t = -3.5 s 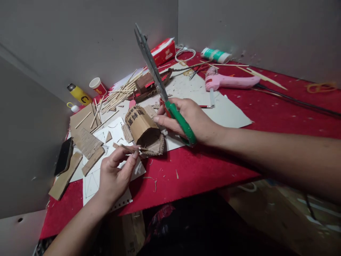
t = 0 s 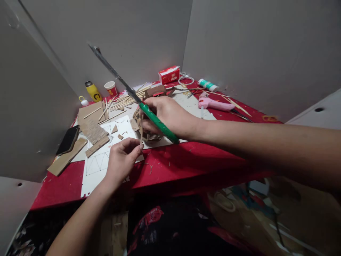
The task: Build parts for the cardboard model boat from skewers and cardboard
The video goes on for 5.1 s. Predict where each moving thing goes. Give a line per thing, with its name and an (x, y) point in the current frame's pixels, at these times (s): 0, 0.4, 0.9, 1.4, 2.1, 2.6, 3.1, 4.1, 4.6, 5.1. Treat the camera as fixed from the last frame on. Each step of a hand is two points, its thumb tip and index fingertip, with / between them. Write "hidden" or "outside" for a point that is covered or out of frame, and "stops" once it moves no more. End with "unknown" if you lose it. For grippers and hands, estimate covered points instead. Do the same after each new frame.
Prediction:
scissors with green and orange handles: (135, 97) (197, 71) (200, 112) (194, 122) (196, 170) (241, 131) (234, 64) hidden hidden (215, 69)
short wooden skewer piece: (141, 139) (135, 140) (160, 151) (149, 152) (104, 157) (192, 164) (194, 89) hidden hidden (177, 100)
left hand: (143, 146)/(143, 148) (132, 146)/(134, 144) (146, 152)/(148, 158) (155, 155)/(153, 151) (100, 154)/(99, 157) unknown
right hand: (146, 124)/(143, 120) (170, 110)/(175, 110) (176, 140)/(177, 139) (165, 144)/(168, 142) (187, 194)/(179, 184) (191, 152)/(183, 155) (203, 70)/(214, 74) unknown

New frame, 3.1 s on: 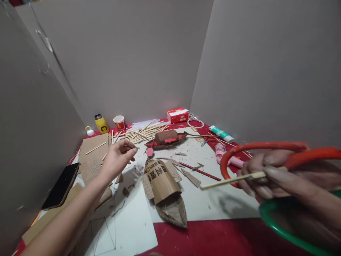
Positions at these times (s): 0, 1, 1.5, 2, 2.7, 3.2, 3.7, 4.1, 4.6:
scissors with green and orange handles: (314, 178) hidden hidden (252, 144) (287, 212) outside outside outside outside
short wooden skewer piece: (240, 178) hidden hidden (203, 165) outside outside outside outside outside
left hand: (139, 152)/(135, 152) (142, 141)/(143, 139) (138, 140)/(143, 137) (151, 144)/(147, 141) outside unknown

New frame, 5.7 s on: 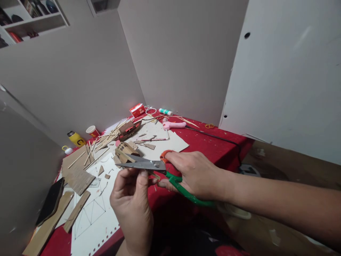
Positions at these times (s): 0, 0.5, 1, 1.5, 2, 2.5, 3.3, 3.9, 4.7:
short wooden skewer piece: (149, 171) (151, 173) (154, 174) (153, 174) (153, 176) (153, 174) (153, 176) (147, 179) (155, 177)
right hand: (158, 179)/(166, 165) (157, 179)/(166, 162) (160, 181)/(166, 162) (162, 178)/(166, 166) (165, 182)/(167, 171) (165, 179)/(166, 165) (171, 183)/(173, 178) (172, 187)/(174, 186) (165, 174)/(164, 158)

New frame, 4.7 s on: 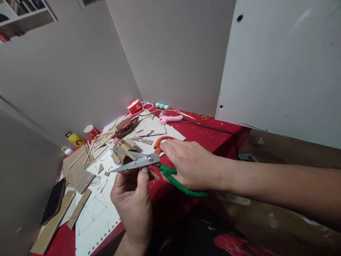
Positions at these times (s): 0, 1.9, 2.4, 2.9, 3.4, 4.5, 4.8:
scissors with green and orange handles: (153, 160) (176, 151) (185, 137) (173, 139) (162, 143) (155, 142) (155, 142)
short wooden skewer piece: (151, 171) (173, 170) (169, 163) (150, 186) (131, 173) (127, 157) (132, 152)
left hand: (143, 165)/(139, 163) (168, 155)/(167, 158) (168, 156)/(165, 155) (143, 165)/(143, 171) (121, 168)/(120, 170) unknown
right hand: (161, 168)/(161, 153) (182, 162)/(186, 162) (182, 152)/(199, 151) (181, 145)/(184, 140) (165, 150)/(160, 141) (124, 155)/(128, 158) (130, 150)/(131, 151)

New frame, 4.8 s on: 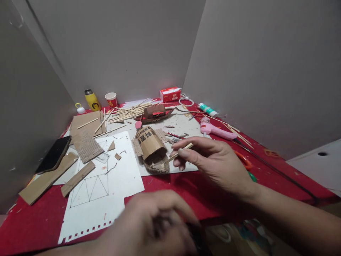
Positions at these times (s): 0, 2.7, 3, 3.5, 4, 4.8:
scissors with green and orange handles: (242, 162) (240, 159) (214, 182) (209, 183) (209, 193) (190, 199)
short wooden skewer piece: (178, 153) (157, 169) (168, 174) (172, 178) (170, 193) (131, 212)
left hand: (167, 211)/(174, 214) (163, 168)/(153, 168) (175, 170)/(166, 172) (174, 174)/(166, 181) (174, 186)/(166, 195) (131, 206)/(136, 209)
right hand: (177, 149)/(174, 150) (236, 181)/(237, 171) (222, 213)/(222, 178) (217, 212)/(219, 176) (220, 215)/(221, 183) (208, 214)/(210, 198)

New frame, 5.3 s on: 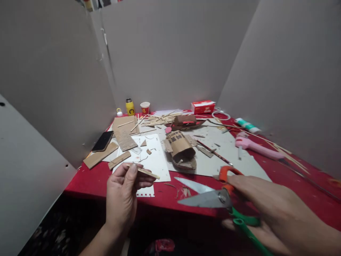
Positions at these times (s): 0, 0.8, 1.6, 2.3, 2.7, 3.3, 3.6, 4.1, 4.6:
scissors with green and orange handles: (223, 198) (184, 192) (190, 193) (197, 187) (192, 199) (189, 194) (193, 195) (195, 209) (190, 206)
short wooden skewer piece: (144, 171) (133, 184) (144, 208) (137, 187) (142, 189) (156, 200) (126, 207) (148, 195) (150, 194)
left hand: (138, 164)/(141, 169) (126, 179)/(130, 180) (138, 192)/(146, 200) (128, 173)/(132, 182) (134, 178)/(141, 186) (152, 179)/(151, 187) (127, 182)/(125, 193) (139, 189)/(141, 190) (143, 190)/(144, 190)
right hand: (223, 211)/(225, 193) (192, 205)/(193, 184) (195, 208)/(193, 188) (199, 205)/(198, 183) (199, 215)/(201, 198) (197, 209)/(195, 184) (203, 211)/(203, 189) (202, 229)/(200, 200) (198, 225)/(197, 199)

